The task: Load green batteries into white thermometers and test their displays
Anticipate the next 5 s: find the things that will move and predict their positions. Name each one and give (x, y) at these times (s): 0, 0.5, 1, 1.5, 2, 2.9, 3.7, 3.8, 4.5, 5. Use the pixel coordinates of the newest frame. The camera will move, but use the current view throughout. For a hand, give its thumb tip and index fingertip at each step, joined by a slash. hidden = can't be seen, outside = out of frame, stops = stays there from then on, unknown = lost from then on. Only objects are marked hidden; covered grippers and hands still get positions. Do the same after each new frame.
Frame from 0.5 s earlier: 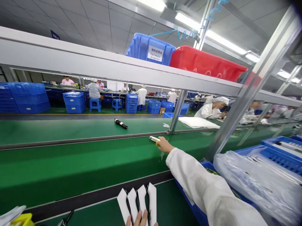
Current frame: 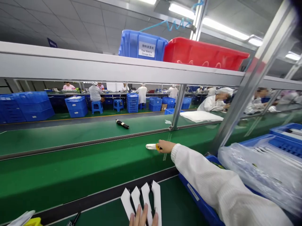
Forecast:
white thermometer: (152, 147) hidden hidden hidden hidden hidden hidden hidden hidden outside
right hand: (159, 153)/(159, 151) outside/(193, 219) (200, 195)/(197, 190) (196, 191)/(194, 187) outside/(200, 215) outside unknown

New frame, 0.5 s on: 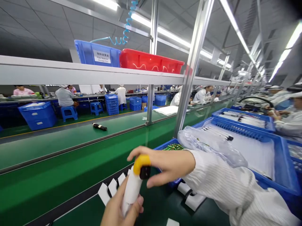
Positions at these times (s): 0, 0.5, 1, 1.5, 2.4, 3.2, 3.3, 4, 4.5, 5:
white thermometer: (134, 187) outside hidden hidden (73, 222) (66, 223) outside (76, 221) (84, 212) (88, 217)
pair of green batteries: hidden hidden hidden (148, 176) (117, 219) (98, 219) (100, 222) (104, 217) outside outside
left hand: (139, 189)/(131, 173) (89, 182)/(96, 170) (73, 184)/(88, 169) (77, 185)/(84, 167) (65, 200)/(84, 178) (57, 203)/(82, 178) (58, 204)/(83, 180) (77, 187)/(94, 168) (91, 188)/(91, 173) (92, 203)/(89, 201)
right hand: (148, 182)/(138, 174) (164, 168)/(162, 165) (161, 166)/(160, 163) (149, 171)/(142, 169) outside/(105, 221) outside outside outside/(109, 215) (116, 202)/(117, 200) (126, 188)/(120, 184)

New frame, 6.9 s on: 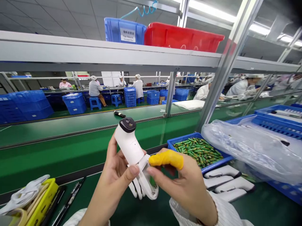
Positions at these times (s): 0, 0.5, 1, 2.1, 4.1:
white thermometer: (137, 158) (120, 148) (119, 146) (133, 149) (162, 166)
pair of green batteries: (152, 180) (145, 169) (140, 160) (144, 167) (178, 187)
left hand: (134, 158)/(119, 131) (124, 148)/(106, 129) (121, 148)/(104, 130) (132, 154)/(121, 132) unknown
right hand: (148, 168)/(151, 167) (145, 166)/(141, 163) (152, 162)/(140, 156) (136, 183)/(141, 162) (188, 130)/(184, 128)

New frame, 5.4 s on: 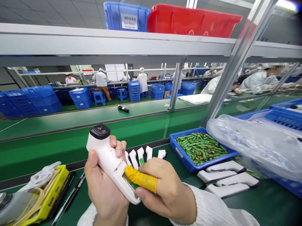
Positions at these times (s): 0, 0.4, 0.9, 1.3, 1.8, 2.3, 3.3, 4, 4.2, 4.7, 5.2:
white thermometer: (113, 164) (121, 164) (116, 163) (121, 164) (141, 162) (98, 175) (107, 182) stops
white thermometer: hidden hidden hidden hidden hidden outside (165, 204) (134, 163) (128, 165) (122, 162) (126, 159)
pair of green batteries: (132, 181) (139, 182) (134, 184) (138, 185) (145, 187) (128, 195) (116, 201) hidden hidden hidden hidden
pair of green batteries: hidden hidden hidden hidden hidden hidden hidden hidden (144, 177) (141, 177) (138, 180)
left hand: (94, 147)/(113, 145) (99, 144)/(120, 148) (94, 145)/(116, 150) (97, 149)/(123, 154) (133, 136)/(142, 136) (104, 163)/(100, 159) (173, 210)/(168, 207) (121, 144)/(140, 152) (113, 147)/(134, 155) (98, 146)/(124, 154) (105, 147)/(130, 155)
right hand: (138, 190)/(132, 183) (159, 181)/(150, 192) (137, 202)/(139, 191) (135, 197)/(149, 194) (158, 154)/(156, 153) (180, 150)/(175, 142) (181, 142)/(183, 143) (146, 170)/(147, 170) (142, 178)/(143, 174) (161, 174)/(148, 169) (135, 197)/(135, 179)

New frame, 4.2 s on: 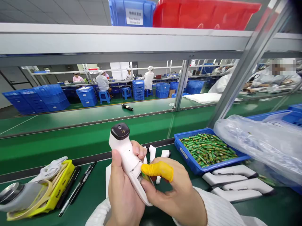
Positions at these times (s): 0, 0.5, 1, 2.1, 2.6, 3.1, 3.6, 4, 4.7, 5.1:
white thermometer: (165, 154) (165, 154) (165, 154) (165, 154) (165, 154) (163, 170) (159, 181) (153, 188) (148, 187) (146, 193)
white thermometer: (110, 180) (110, 180) (110, 180) (110, 180) (109, 184) (101, 181) (126, 197) (127, 204) (130, 206) (132, 206)
white thermometer: (130, 164) (125, 161) (129, 159) (141, 152) (176, 155) (178, 161) stops
pair of green batteries: (147, 178) (144, 178) (140, 180) (152, 169) hidden hidden hidden hidden hidden hidden
left hand: (116, 146)/(136, 155) (101, 144)/(126, 154) (107, 145)/(133, 154) (127, 140)/(143, 140) (111, 180)/(115, 173) (100, 182)/(92, 169) (128, 188)/(135, 186) (129, 192)/(130, 181) (134, 197)/(121, 177) (134, 202)/(121, 179)
right hand: (145, 178)/(146, 175) (165, 176)/(152, 170) (137, 197)/(138, 179) (144, 181)/(141, 165) (180, 165)/(177, 167) (159, 174)/(160, 171) (158, 172)/(155, 174) (154, 181)/(155, 193) (148, 196)/(147, 195) (149, 201)/(144, 190)

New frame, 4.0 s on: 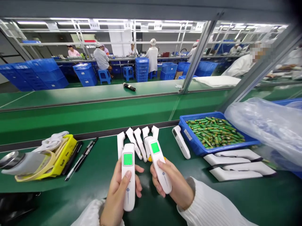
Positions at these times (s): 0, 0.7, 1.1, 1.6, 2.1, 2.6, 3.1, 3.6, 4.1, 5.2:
white thermometer: (159, 164) (151, 159) (148, 166) (149, 168) (149, 169) (149, 168) (150, 168) (156, 167) (136, 169) (136, 176)
white thermometer: (129, 176) (132, 176) (133, 176) (134, 177) (134, 177) (136, 178) (134, 178) (126, 177) (128, 175) (127, 178)
left hand: (131, 166)/(132, 156) (136, 170)/(123, 152) (136, 175)/(123, 154) (136, 174)/(124, 156) (135, 175)/(125, 155) (133, 176)/(125, 157) (134, 173)/(126, 154) (129, 164)/(132, 155) (139, 176)/(136, 164) (141, 177)/(136, 166)
right hand: (157, 158)/(157, 168) (150, 171)/(149, 169) (151, 175)/(146, 165) (153, 172)/(145, 167) (151, 174)/(145, 167) (152, 172)/(147, 166) (153, 168)/(146, 169) (157, 158)/(154, 173) (143, 181)/(139, 183) (135, 200)/(143, 215)

